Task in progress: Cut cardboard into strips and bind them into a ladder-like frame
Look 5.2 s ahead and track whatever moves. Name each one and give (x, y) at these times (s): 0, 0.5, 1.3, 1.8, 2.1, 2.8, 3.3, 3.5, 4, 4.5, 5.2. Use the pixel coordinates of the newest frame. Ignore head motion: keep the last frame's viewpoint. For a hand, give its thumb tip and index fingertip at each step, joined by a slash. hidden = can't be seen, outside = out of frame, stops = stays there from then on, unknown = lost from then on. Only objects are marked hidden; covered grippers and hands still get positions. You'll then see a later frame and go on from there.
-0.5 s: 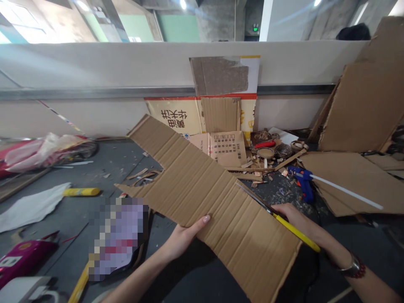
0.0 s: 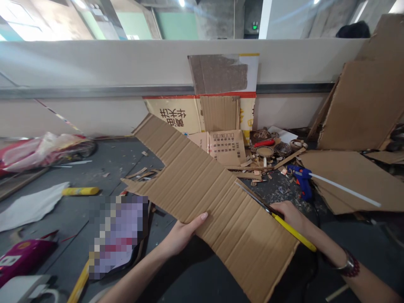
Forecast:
large notched cardboard sheet: (210, 202) (212, 203) (209, 201) (209, 202) (211, 202) (220, 210) (216, 208) (215, 208) (223, 215) (222, 215) (217, 209)
left hand: (205, 214)/(207, 203) (205, 214)/(209, 207) (205, 214)/(207, 206) (205, 214)/(207, 207) (204, 213)/(206, 208) (213, 222)/(216, 217) (214, 225)/(217, 221) (217, 226)/(221, 226) (213, 224)/(218, 233) (216, 225)/(218, 231) (213, 223)/(215, 234)

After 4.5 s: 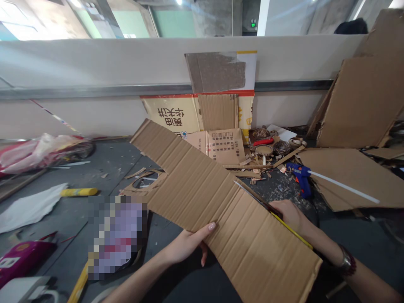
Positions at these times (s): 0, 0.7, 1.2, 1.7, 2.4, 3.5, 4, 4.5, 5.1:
large notched cardboard sheet: (221, 214) (216, 208) (224, 212) (232, 216) (232, 215) (228, 214) (234, 219) (244, 227) (243, 231)
left hand: (216, 224)/(218, 230) (213, 222)/(214, 233) (199, 205)/(199, 198) (212, 221)/(213, 215) (212, 222)/(213, 210) (209, 218)/(210, 207) (208, 217)/(207, 204) (216, 227)/(218, 220) (221, 232)/(224, 249)

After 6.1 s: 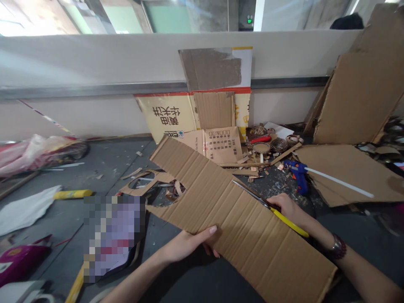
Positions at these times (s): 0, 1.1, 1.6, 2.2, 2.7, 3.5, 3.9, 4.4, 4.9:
large notched cardboard sheet: (237, 221) (255, 235) (259, 239) (258, 238) (253, 235) (263, 246) (264, 246) (263, 246) (261, 245)
left hand: (217, 228)/(218, 248) (210, 217)/(211, 211) (212, 220)/(212, 219) (212, 218)/(210, 222) (207, 216)/(208, 221) (219, 228)/(217, 236) (217, 227)/(218, 228) (216, 227)/(215, 233) (215, 223)/(214, 230)

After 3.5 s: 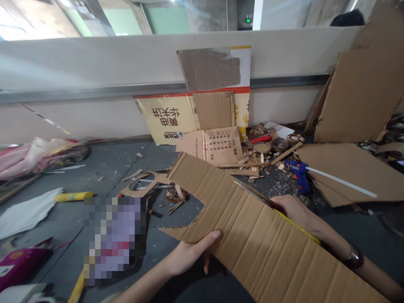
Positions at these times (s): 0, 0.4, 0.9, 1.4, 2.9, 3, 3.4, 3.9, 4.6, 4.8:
large notched cardboard sheet: (265, 247) (266, 248) (264, 248) (263, 247) (272, 252) (274, 252) (278, 259) (277, 259) stops
left hand: (220, 229)/(218, 238) (218, 229)/(219, 229) (217, 229)/(216, 234) (216, 225)/(215, 231) (210, 220)/(214, 206) (211, 222)/(216, 208) (218, 230)/(222, 219) (217, 230)/(219, 215) (215, 224)/(217, 210) (215, 225)/(217, 211)

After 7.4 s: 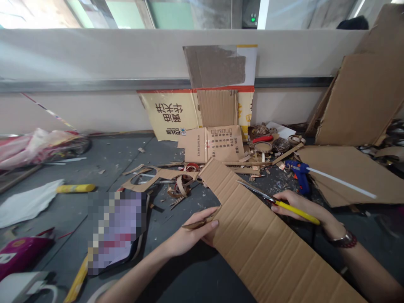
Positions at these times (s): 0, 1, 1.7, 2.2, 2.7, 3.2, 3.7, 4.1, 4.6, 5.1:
large notched cardboard sheet: (270, 251) (267, 247) (267, 247) (269, 250) (270, 249) (268, 247) (264, 246) (265, 246) (263, 246) (266, 249)
scissors with red and yellow handles: (272, 200) (257, 192) (260, 188) (260, 191) (260, 195) (256, 193) (253, 187) (249, 189) (247, 188) (246, 186)
right hand: (272, 211)/(279, 213) (251, 200)/(263, 205) (259, 195)/(264, 202) unknown

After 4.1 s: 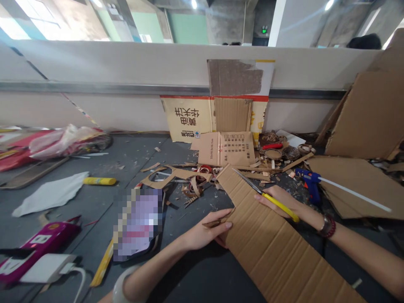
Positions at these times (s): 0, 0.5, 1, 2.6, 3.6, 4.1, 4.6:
large notched cardboard sheet: (276, 251) (274, 250) (277, 255) (264, 227) stops
scissors with red and yellow handles: (262, 194) (259, 192) (258, 190) (317, 140) (301, 192) (305, 205) (295, 202)
narrow cardboard strip: hidden hidden hidden (304, 121) (233, 159) (235, 168) (230, 167)
left hand: (231, 225)/(235, 210) (230, 223)/(233, 210) (233, 229)/(236, 214) (213, 197)/(204, 180) (198, 159)/(206, 156) (216, 168)/(219, 151) (227, 239)/(223, 250)
right hand: (256, 199)/(268, 207) (254, 197)/(268, 206) (253, 195)/(268, 205) (304, 142)/(286, 152) (298, 191)/(291, 203) (297, 208)/(297, 230) (292, 214)/(300, 225)

